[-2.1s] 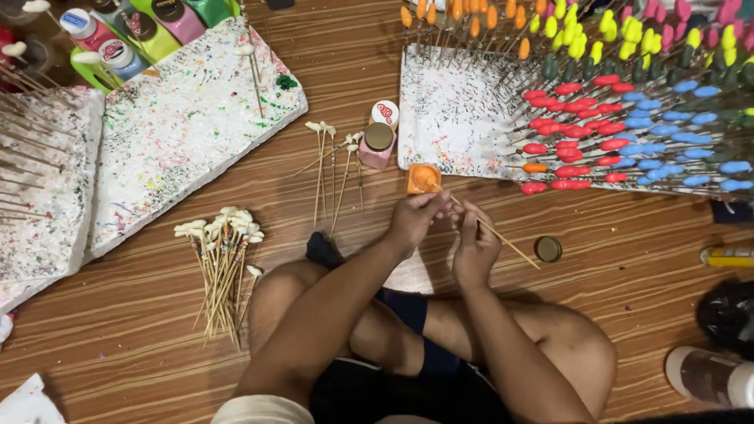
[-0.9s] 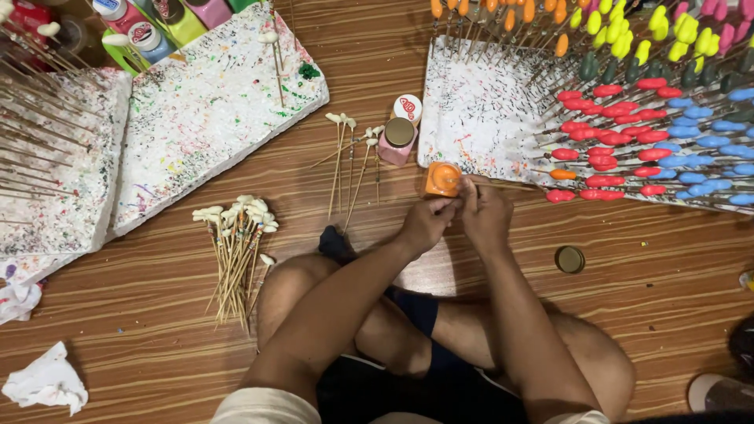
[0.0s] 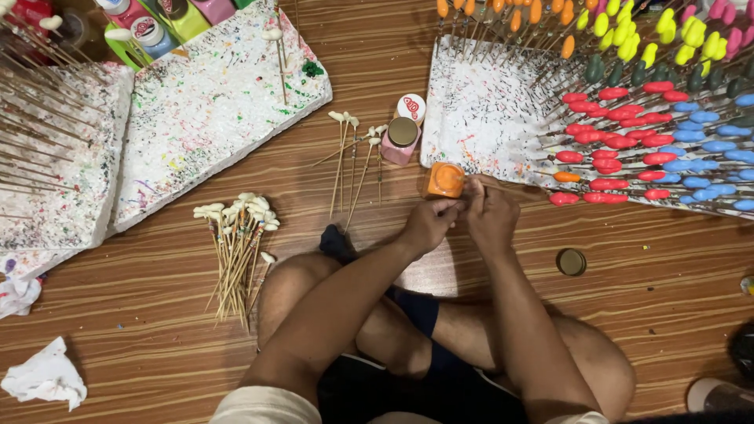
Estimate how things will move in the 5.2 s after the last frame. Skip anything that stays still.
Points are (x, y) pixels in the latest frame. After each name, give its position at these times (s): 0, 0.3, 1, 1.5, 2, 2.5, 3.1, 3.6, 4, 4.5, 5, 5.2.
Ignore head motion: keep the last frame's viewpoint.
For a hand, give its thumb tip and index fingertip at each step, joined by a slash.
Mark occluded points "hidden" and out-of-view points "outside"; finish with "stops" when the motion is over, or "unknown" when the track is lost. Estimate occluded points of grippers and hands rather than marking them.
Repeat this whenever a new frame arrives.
skewer with orange-painted figure: (497, 188) (502, 191) (500, 194) (511, 200) (508, 228) (482, 221) stops
left hand: (460, 210)/(462, 206) (459, 210)/(464, 206) (462, 210)/(465, 207) (465, 210)/(467, 208) (470, 197)/(471, 195) (465, 202)/(469, 198) (449, 210)/(439, 205) (443, 199)/(435, 168) stops
right hand: (475, 180)/(466, 181) (480, 181)/(470, 177) (477, 185)/(469, 181) (490, 186)/(479, 181) (499, 213)/(492, 202) (490, 212)/(496, 200) (472, 210)/(464, 190) stops

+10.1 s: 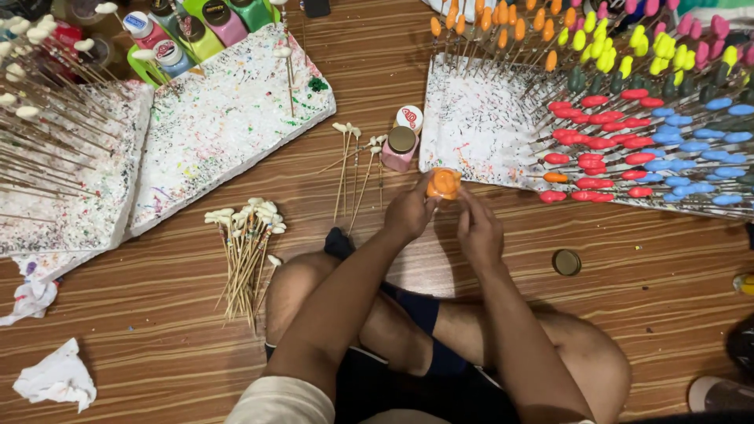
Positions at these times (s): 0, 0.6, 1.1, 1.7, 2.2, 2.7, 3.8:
left hand: (436, 200)/(430, 174) (437, 199)/(431, 172) (434, 200)/(429, 174) (435, 201)/(431, 175) (436, 199)/(430, 172) (436, 198)/(430, 172) (474, 194)/(477, 193)
right hand: (467, 210)/(460, 192) (464, 212)/(459, 191) (463, 210)/(455, 193) (462, 209)/(457, 194) (461, 206)/(456, 191) (460, 207)/(455, 190) (477, 202)/(486, 190)

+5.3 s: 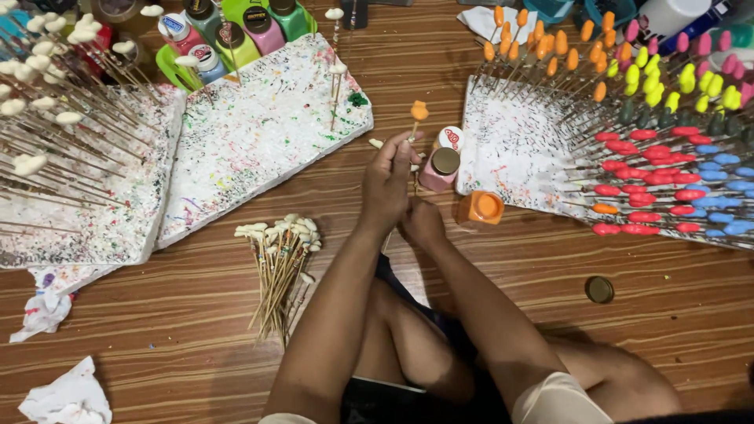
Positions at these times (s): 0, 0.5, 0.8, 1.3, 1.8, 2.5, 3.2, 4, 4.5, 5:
skewer with orange-painted figure: (404, 159) (406, 161) (413, 157) (427, 170) (433, 171) (450, 169) (466, 171) (520, 213) stops
skewer with white figure: (406, 203) (409, 212) (440, 217) (539, 217) (521, 216) (544, 219) (538, 214) (675, 251) stops
left hand: (404, 145)/(419, 132) (408, 146)/(424, 134) (413, 144)/(428, 133) (425, 154)/(434, 142) (441, 154)/(447, 146) (462, 157)/(470, 149) (470, 163)/(481, 159) (510, 216)/(526, 216) stops
right hand: (401, 213)/(407, 212) (405, 213)/(411, 207) (431, 224)/(438, 217) (518, 216)/(522, 225) (496, 219)/(499, 221) (507, 208)/(499, 206) (500, 210)/(493, 210) (600, 233)/(583, 228) (593, 231)/(580, 225) (596, 227)/(583, 222)

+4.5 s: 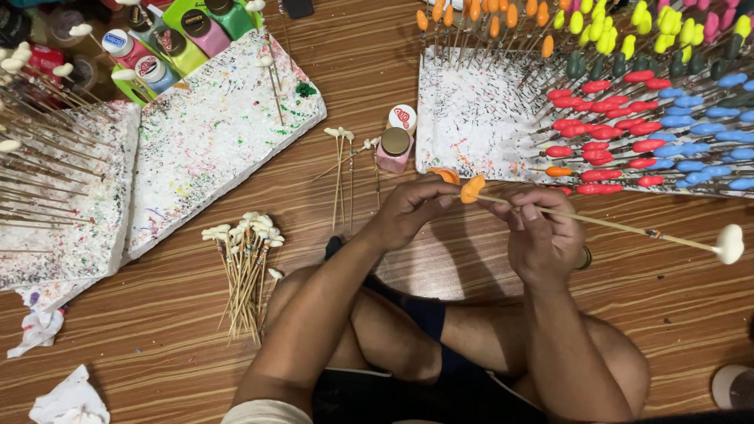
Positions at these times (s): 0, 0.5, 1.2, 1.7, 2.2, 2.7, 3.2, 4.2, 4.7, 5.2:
skewer with white figure: (606, 223) (606, 221) (605, 222) (607, 228) (606, 224) (604, 221) (608, 236) (611, 238) (607, 232) (615, 235)

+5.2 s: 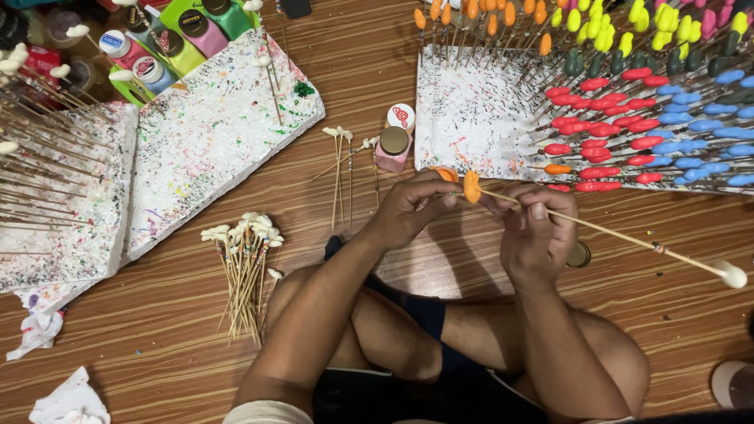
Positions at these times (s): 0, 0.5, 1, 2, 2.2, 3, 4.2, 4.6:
skewer with orange-painted figure: (457, 194) (457, 193) (450, 222) (451, 235) (451, 234) (447, 237) (404, 176) (414, 184)
skewer with white figure: (610, 232) (608, 235) (598, 232) (599, 234) (596, 235) (590, 228) (499, 192) (548, 193)
left hand: (454, 203)/(466, 194) (455, 202)/(467, 190) (460, 206)/(470, 190) (464, 207)/(471, 195) (464, 207)/(471, 195) (461, 204)/(469, 195) (403, 165)/(417, 157) (412, 175)/(425, 168)
right hand: (542, 203)/(528, 197) (540, 204)/(526, 199) (539, 195)/(526, 189) (530, 196)/(517, 190) (528, 195)/(514, 190) (521, 190)/(509, 187) (455, 189)/(450, 189) (485, 174)/(477, 174)

